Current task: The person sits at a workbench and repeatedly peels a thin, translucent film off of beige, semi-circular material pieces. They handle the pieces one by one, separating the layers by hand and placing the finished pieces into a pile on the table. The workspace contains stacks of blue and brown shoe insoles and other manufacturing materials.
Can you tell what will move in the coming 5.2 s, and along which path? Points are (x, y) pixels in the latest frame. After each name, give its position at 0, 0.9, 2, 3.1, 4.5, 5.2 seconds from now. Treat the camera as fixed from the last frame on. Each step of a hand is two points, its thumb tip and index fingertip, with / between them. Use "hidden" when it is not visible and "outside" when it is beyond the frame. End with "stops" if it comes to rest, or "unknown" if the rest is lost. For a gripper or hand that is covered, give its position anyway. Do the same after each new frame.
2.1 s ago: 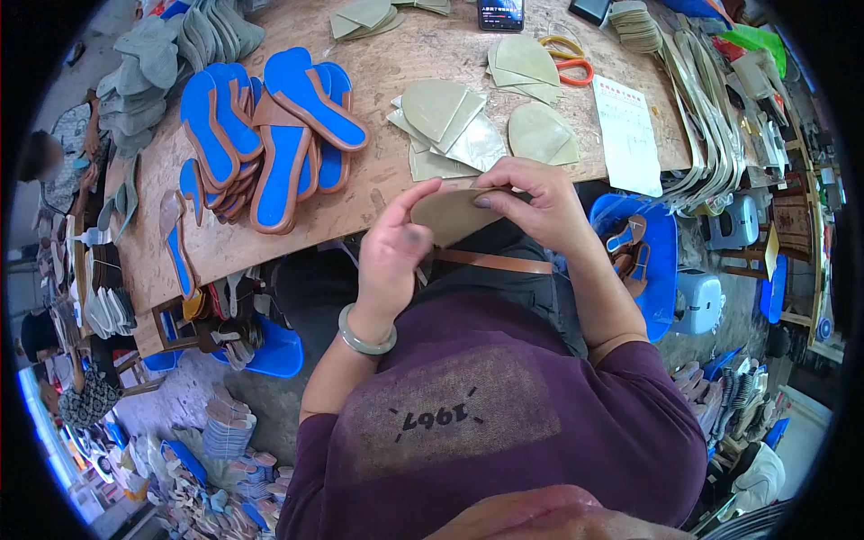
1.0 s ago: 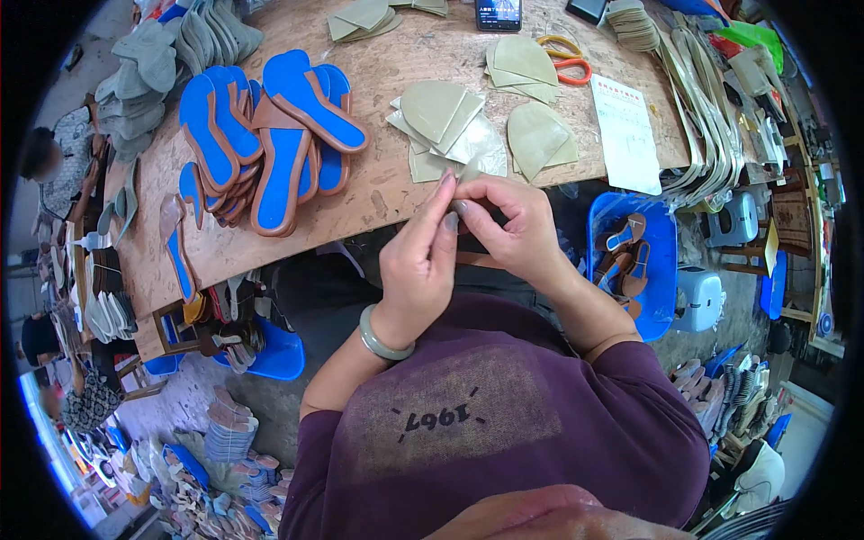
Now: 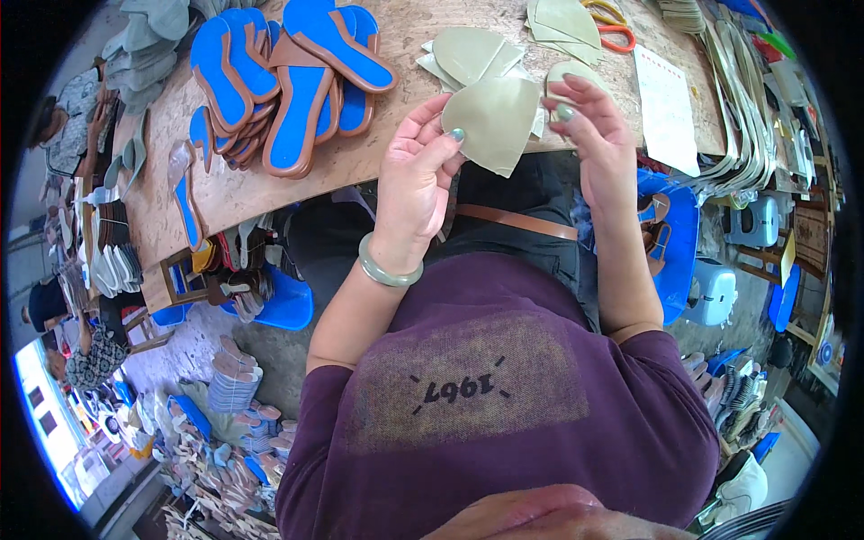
beige semi-circular piece: (491, 123) (478, 90) (475, 104) (501, 156) (518, 54) outside
left hand: (455, 133)/(447, 98) (472, 135)/(467, 103) (462, 149)/(452, 105) (480, 152)/(478, 139) (446, 130)/(457, 110) (430, 507)/(473, 496)
right hand: (565, 113)/(565, 80) (522, 117)/(521, 95) (482, 139)/(478, 125) (499, 160)/(498, 155) (548, 71)/(539, 51) (597, 4)/outside

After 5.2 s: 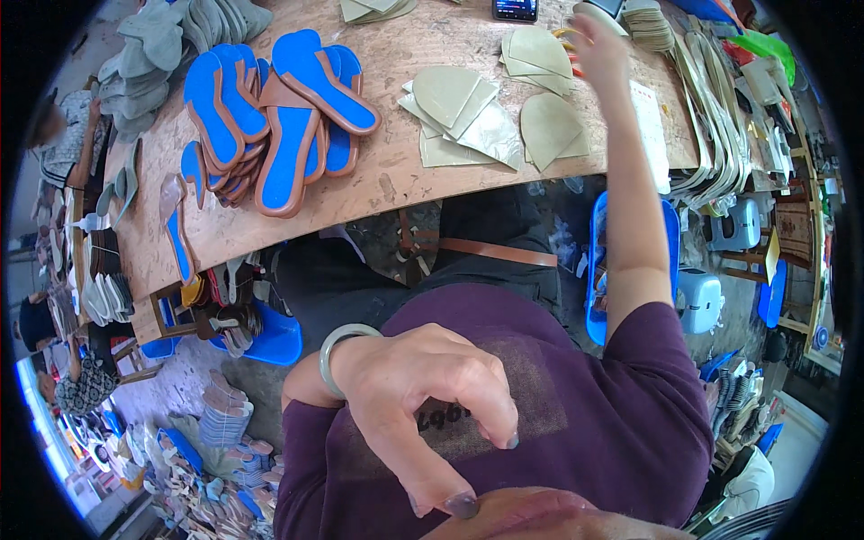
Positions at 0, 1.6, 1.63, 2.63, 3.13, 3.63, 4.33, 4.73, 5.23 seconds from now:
beige semi-circular piece: (598, 19) (534, 55) stops
beige semi-circular piece: (444, 93) (439, 92) (438, 90) (438, 122) (446, 120) (456, 145) (469, 165) (455, 180) (468, 168)
beige semi-circular piece: hidden hidden hidden (450, 114) (454, 114) (460, 141) (430, 162) (456, 139) (467, 141)
left hand: (427, 515)/(465, 500) (393, 505)/(455, 489) (391, 504)/(453, 487) (411, 163)/(425, 136) (421, 167)/(434, 140) (420, 149)/(431, 141) (397, 145)/(394, 133) (439, 170)/(452, 160) (456, 181)/(460, 164)
right hand: (567, 33)/(573, 17) (466, 94)/(458, 60) (466, 92)/(456, 60) (448, 148)/(430, 148) (455, 149)/(439, 152) (465, 159)/(454, 160) (496, 165)/(487, 167) (463, 184)/(460, 185) (461, 187)/(466, 196)

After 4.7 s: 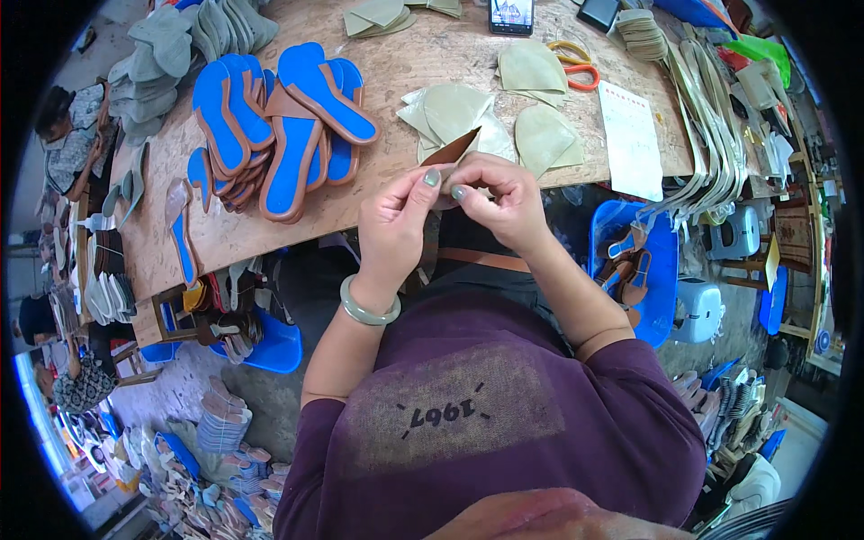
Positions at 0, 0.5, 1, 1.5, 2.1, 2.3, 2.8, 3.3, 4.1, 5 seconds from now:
beige semi-circular piece: (448, 186) (460, 174) (455, 188) (422, 159) (489, 165) (575, 91) (529, 69) stops
beige semi-circular piece: (452, 148) (463, 150) (453, 153) (413, 177) (476, 228) (466, 219) (476, 207) (447, 151) (457, 158) (465, 179)
left hand: (435, 178)/(448, 169) (451, 189)/(455, 172) (432, 159)/(435, 155) (383, 139)/(389, 140) (465, 194)/(468, 201) (446, 193)/(452, 196) (449, 198)/(457, 184) (419, 182)/(423, 150) (438, 195)/(450, 165) (444, 193)/(452, 174)
right hand: (459, 192)/(456, 193) (457, 195)/(462, 204) (540, 224)/(555, 245) (576, 236)/(591, 234) (509, 145)/(506, 138) (608, 87)/(602, 79) (527, 155)/(520, 136) (455, 205)/(455, 196) (469, 174)/(455, 170) (470, 178)/(458, 179)

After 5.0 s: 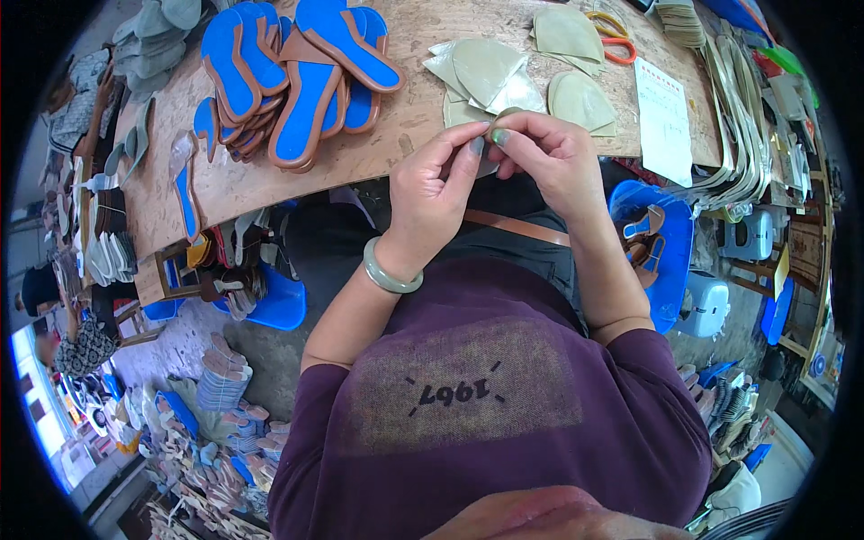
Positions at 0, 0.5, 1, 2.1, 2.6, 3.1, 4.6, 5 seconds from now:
beige semi-circular piece: (497, 135) (498, 128) (494, 140) (508, 132) (407, 105) (484, 121) (581, 103) (581, 103)
beige semi-circular piece: (485, 67) (485, 67) (485, 67) (485, 67) (485, 67) (485, 67) (467, 89) (471, 93)
left hand: (474, 147)/(483, 129) (473, 154)/(488, 121) (481, 134)/(485, 126) (485, 158)/(497, 127) (370, 111)/(378, 100) (448, 99)/(452, 90) (447, 126)/(450, 83) (457, 133)/(461, 92)
right hand: (503, 134)/(489, 134) (505, 128)/(490, 127) (502, 143)/(498, 135) (481, 159)/(485, 161) (588, 183)/(591, 203) (533, 129)/(524, 103) (469, 105)/(461, 98) (476, 104)/(468, 105)

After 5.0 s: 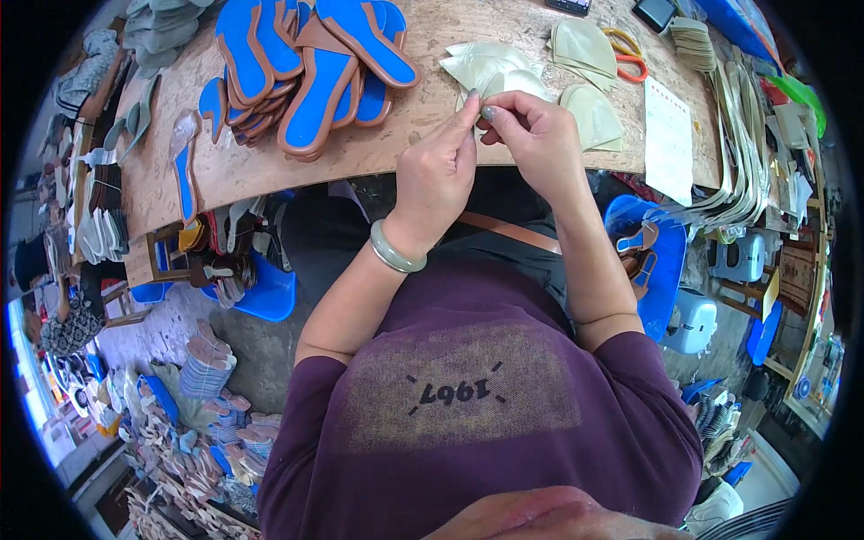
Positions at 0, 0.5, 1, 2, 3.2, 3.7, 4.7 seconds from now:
beige semi-circular piece: (487, 97) (483, 141) (490, 119) (485, 166) (452, 87) (484, 137) (475, 157)
thin translucent film: hidden hidden hidden (491, 160) (589, 211) hidden hidden
left hand: (469, 135)/(477, 95) (463, 114)/(476, 111) (474, 130)/(478, 109) (447, 127)/(479, 130) (415, 56)/(429, 52) (460, 138)/(481, 111) (436, 123)/(457, 87)
right hand: (490, 108)/(481, 108) (492, 120)/(484, 121) (485, 127)/(484, 129) (514, 169)/(509, 170) (590, 215)/(602, 218) (497, 139)/(509, 114) (487, 148)/(487, 130)

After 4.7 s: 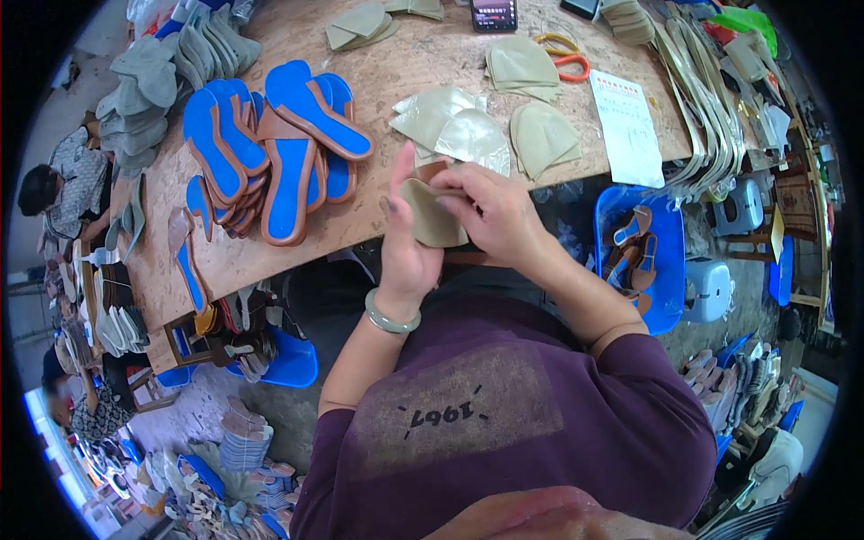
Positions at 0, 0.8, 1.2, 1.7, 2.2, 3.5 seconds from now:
beige semi-circular piece: (435, 213) (460, 209) (445, 170) (452, 162) (460, 170) (464, 178)
left hand: (393, 191)/(407, 148) (444, 193)/(436, 169) (420, 203)/(424, 178) (446, 207)/(444, 163) (450, 215)/(449, 168) (452, 210)/(454, 177)
right hand: (447, 199)/(442, 183) (492, 196)/(486, 173) (445, 222)/(446, 202) (463, 193)/(454, 185) stops

